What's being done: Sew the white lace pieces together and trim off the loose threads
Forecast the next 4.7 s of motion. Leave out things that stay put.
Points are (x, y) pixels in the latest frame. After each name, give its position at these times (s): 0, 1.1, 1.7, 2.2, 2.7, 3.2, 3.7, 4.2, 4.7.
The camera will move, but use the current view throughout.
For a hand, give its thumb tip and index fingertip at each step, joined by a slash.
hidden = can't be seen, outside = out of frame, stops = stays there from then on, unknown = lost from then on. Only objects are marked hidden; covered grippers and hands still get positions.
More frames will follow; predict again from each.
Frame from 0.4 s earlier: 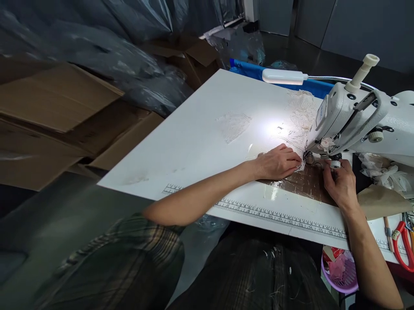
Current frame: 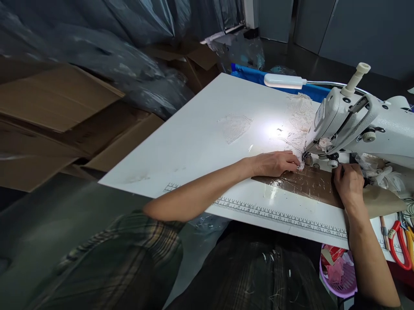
white lace piece: (298, 159) (288, 160) (288, 161) (288, 161) (290, 161) (294, 161) (297, 165) (292, 165) (295, 158)
blue thread snips: hidden (309, 162) (309, 162) (309, 162) (308, 161) (325, 166) (347, 172) stops
left hand: (288, 165)/(293, 175) (298, 157)/(304, 149) (298, 160)/(303, 150) (300, 162)/(304, 150) (299, 161)/(304, 150) (297, 164)/(303, 155) (298, 165)/(298, 165) (299, 156)/(299, 157) (298, 169)/(291, 175)
right hand: (339, 164)/(335, 168) (305, 163)/(311, 164) (304, 164)/(309, 165) (305, 163)/(308, 166) (301, 160)/(305, 159) (303, 180)/(303, 182) (319, 168)/(315, 170) (315, 169)/(310, 170) (314, 169)/(308, 169)

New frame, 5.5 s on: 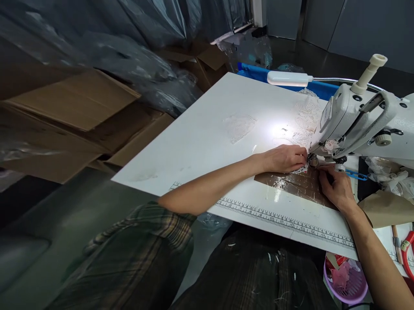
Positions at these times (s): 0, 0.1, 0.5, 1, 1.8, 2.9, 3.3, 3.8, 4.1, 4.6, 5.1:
white lace piece: (298, 167) (299, 167) (300, 162) (301, 164) (301, 156) (302, 152) (300, 148) (303, 144) (297, 147) stops
white lace piece: (239, 128) (239, 128) (239, 128) (239, 128) (239, 128) (239, 128) (239, 128) (239, 128) (239, 128) (240, 159) (248, 156)
left hand: (303, 164)/(302, 167) (303, 164)/(302, 167) (302, 166)/(301, 171) (303, 167)/(298, 171) (300, 173)/(295, 173) (301, 172)/(301, 163) (301, 168)/(303, 162) (302, 157)/(311, 153) (272, 144)/(273, 132) (255, 151)/(254, 150) (261, 145)/(263, 143)
right hand: (321, 172)/(315, 170) (322, 172)/(315, 168) (314, 172)/(306, 167) (316, 172)/(307, 166) (313, 175)/(304, 167) (328, 163)/(320, 173) (327, 169)/(323, 170) (325, 172)/(322, 170) (322, 176)/(319, 170) (322, 172)/(319, 168) (321, 173)/(317, 171)

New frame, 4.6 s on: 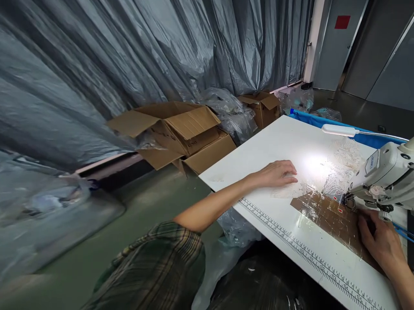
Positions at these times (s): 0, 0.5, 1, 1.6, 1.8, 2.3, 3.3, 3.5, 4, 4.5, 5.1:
white lace piece: (282, 183) (288, 182) (311, 204) (318, 213) (322, 219) (318, 219) (322, 224) (317, 214) (319, 205) (326, 205) (329, 202)
left hand: (296, 178)/(294, 178) (300, 174)/(301, 173) (319, 201)/(316, 203) (311, 187)/(315, 182) (327, 203)/(331, 208) (334, 214)/(331, 217) (328, 214)/(323, 215) (334, 199)/(333, 203) (339, 184)/(339, 186) (325, 209)/(326, 210) (330, 214)/(332, 215)
right hand: (359, 216)/(355, 211) (358, 217)/(353, 213) (350, 223)/(342, 213) (353, 220)/(349, 216) (359, 217)/(352, 214) (340, 220)/(335, 214) (333, 227)/(329, 235) (328, 218)/(330, 227) (339, 221)/(327, 212) (355, 218)/(344, 208) (343, 230)/(330, 223)

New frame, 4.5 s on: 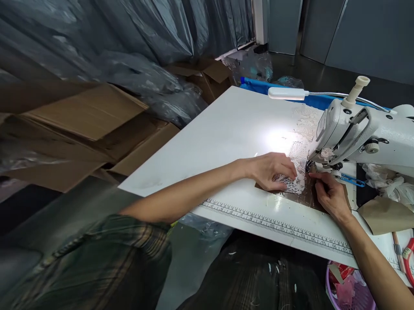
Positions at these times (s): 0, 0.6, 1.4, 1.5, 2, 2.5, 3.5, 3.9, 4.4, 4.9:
left hand: (290, 182)/(291, 182) (295, 185)/(298, 185) (294, 184)/(297, 185) (294, 182)/(297, 183) (294, 186)/(295, 189) (295, 184)/(298, 186) (295, 187)/(297, 189) (296, 189)/(297, 189) (297, 180)/(300, 171) (302, 170)/(296, 166)
right hand: (317, 182)/(308, 175) (308, 195)/(297, 192) (314, 184)/(304, 174) (315, 185)/(304, 174) (307, 178)/(302, 170) (314, 187)/(301, 180) (316, 186)/(307, 177) (310, 193)/(298, 186) stops

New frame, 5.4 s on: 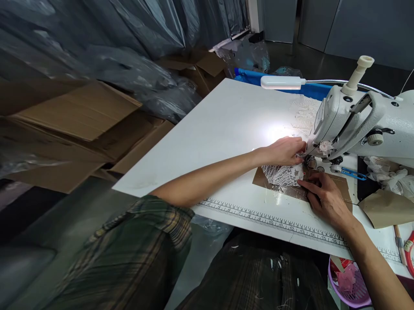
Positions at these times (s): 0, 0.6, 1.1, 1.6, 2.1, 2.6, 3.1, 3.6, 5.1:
white lace piece: (285, 172) (290, 171) (291, 171) (291, 170) (293, 167) (293, 167) (292, 167) (295, 161) (296, 159)
left hand: (300, 156)/(301, 154) (298, 177)/(297, 170) (298, 171)/(304, 167) (299, 172)/(305, 167) (299, 171)/(305, 166) (301, 171)/(301, 172) (299, 168)/(302, 169) (301, 165)/(302, 164) (294, 172)/(297, 175)
right hand: (309, 189)/(295, 182) (310, 188)/(296, 180) (310, 185)/(298, 177) (310, 185)/(298, 177) (310, 185)/(298, 177) (310, 185)/(298, 177) (308, 182)/(299, 174) (312, 178)/(303, 167) (345, 168)/(343, 159)

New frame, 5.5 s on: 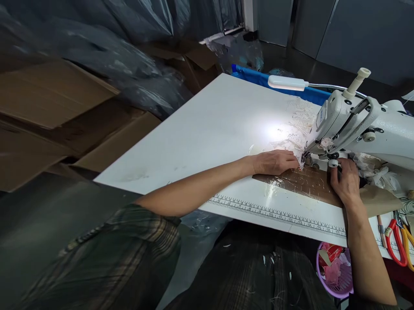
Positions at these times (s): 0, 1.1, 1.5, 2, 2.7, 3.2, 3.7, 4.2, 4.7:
blue thread snips: hidden (310, 162) (307, 161) (306, 160) (304, 161) (316, 168) (329, 176) (342, 184) (342, 184)
left hand: (292, 165)/(293, 172) (299, 159)/(303, 147) (297, 159)/(303, 148) (298, 161)/(303, 146) (296, 162)/(304, 144) (298, 154)/(298, 157) (294, 184)/(289, 186) (293, 170)/(296, 167) (298, 164)/(293, 167)
right hand: (333, 165)/(331, 163) (306, 165)/(311, 169) (304, 163)/(307, 166) (304, 161)/(307, 166) (299, 162)/(303, 169) (331, 171)/(328, 168) (318, 167)/(316, 169) (312, 166)/(309, 167) (311, 171)/(303, 165)

